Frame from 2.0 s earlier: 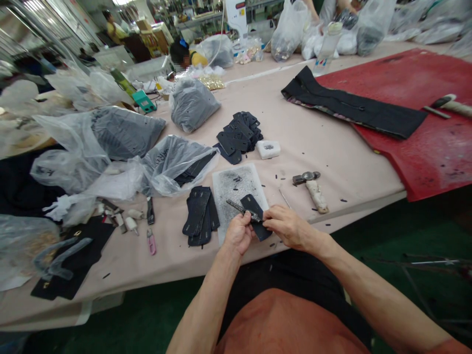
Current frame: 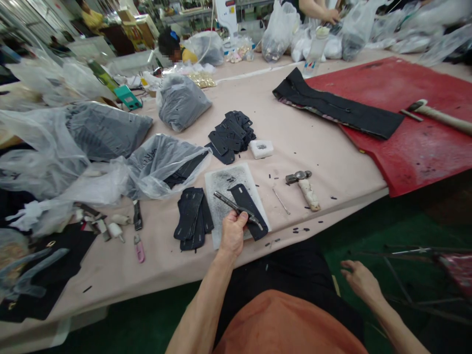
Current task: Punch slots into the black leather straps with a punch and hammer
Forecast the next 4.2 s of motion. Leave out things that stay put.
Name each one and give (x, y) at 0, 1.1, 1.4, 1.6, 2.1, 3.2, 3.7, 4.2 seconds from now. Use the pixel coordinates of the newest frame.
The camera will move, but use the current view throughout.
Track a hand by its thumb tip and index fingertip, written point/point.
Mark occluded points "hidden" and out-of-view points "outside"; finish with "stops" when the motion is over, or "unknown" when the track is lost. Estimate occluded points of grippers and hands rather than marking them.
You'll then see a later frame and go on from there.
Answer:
metal slot punch: (236, 207) (210, 211) (217, 211) (218, 214) (226, 215) (234, 214) (228, 215) (227, 202)
black leather strap: (249, 210) (233, 203) (222, 135) (222, 135) hidden hidden hidden hidden
black leather strap: (189, 213) (189, 213) (189, 213) (189, 213) (189, 213) (187, 222) (261, 206) (254, 216)
left hand: (251, 211)/(248, 211) (224, 215)/(227, 211) (224, 217)/(228, 215) (225, 218)/(230, 216) (230, 222)/(234, 218) (236, 226)/(238, 226) (232, 221)/(236, 217) (236, 207)/(238, 205)
right hand: (345, 267)/(341, 263) (245, 211)/(251, 215) (236, 150)/(237, 153) (244, 161)/(244, 161) (250, 191)/(250, 191) (190, 211)/(188, 213) (261, 202)/(260, 192) (257, 215)/(262, 207)

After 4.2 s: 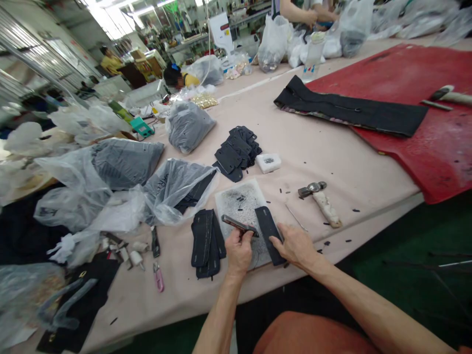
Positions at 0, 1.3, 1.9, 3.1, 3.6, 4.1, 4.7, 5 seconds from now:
metal slot punch: (240, 225) (257, 206) (261, 206) (263, 209) (263, 211) (260, 206) (238, 198) (243, 211)
ball-peen hammer with wrapped handle: (321, 201) (321, 201) (318, 197) (270, 198) hidden hidden (321, 198) (321, 198)
left hand: (249, 230)/(251, 227) (261, 211)/(264, 208) (262, 211)/(265, 210) (262, 212)/(265, 209) (260, 215)/(265, 212) (259, 216)/(264, 212) (250, 204)/(251, 206) (254, 216)/(255, 215)
right hand: (273, 235)/(277, 225) (270, 229)/(271, 214) (318, 207)/(325, 197) (294, 210)/(287, 169) unknown

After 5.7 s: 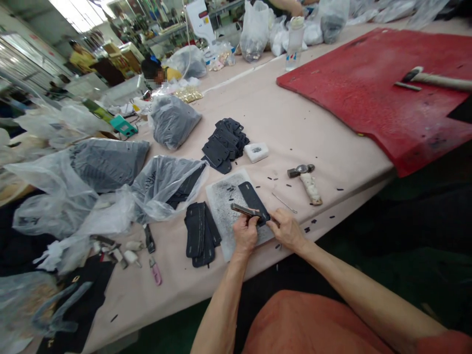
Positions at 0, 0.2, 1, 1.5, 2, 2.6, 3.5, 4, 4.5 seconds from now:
metal slot punch: (247, 211) (245, 210) (248, 213) (251, 214) (254, 210) (259, 208) (261, 215) (252, 208) (256, 209)
ball-peen hammer with wrapped handle: (308, 182) (308, 182) (308, 182) (308, 182) (308, 182) (306, 179) (275, 206) (285, 194) (299, 178)
left hand: (255, 216)/(257, 212) (254, 215)/(256, 211) (259, 215)/(259, 211) (259, 215)/(260, 211) (259, 215)/(262, 211) (260, 217)/(264, 214) (259, 217)/(263, 214) (259, 214)/(264, 214) (261, 209)/(264, 204)
right hand: (269, 222)/(265, 215) (267, 222)/(264, 213) (267, 221)/(265, 214) (268, 221)/(265, 214) (288, 207)/(288, 196) (303, 184)/(302, 177) (300, 218)/(270, 198) (309, 211)/(284, 191) (296, 192)/(294, 183)

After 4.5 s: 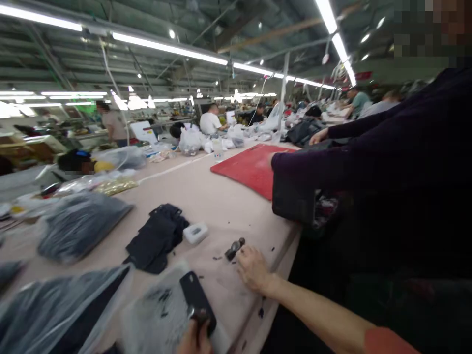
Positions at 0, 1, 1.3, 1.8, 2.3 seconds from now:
metal slot punch: (199, 318) (178, 326) (166, 344) (159, 350) (174, 336)
ball-peen hammer with wrapped handle: (240, 254) (245, 262) stops
black leather strap: (197, 300) (199, 312) (202, 315) (203, 295) (197, 300)
left hand: (204, 315)/(208, 305) (192, 328)/(195, 324) (184, 337)/(188, 333) (177, 346)/(179, 342) (189, 330)/(191, 330)
right hand: (239, 273)/(236, 262) (218, 324)/(215, 314) (219, 327)/(216, 321) (213, 318)/(219, 309) (207, 332)/(206, 308)

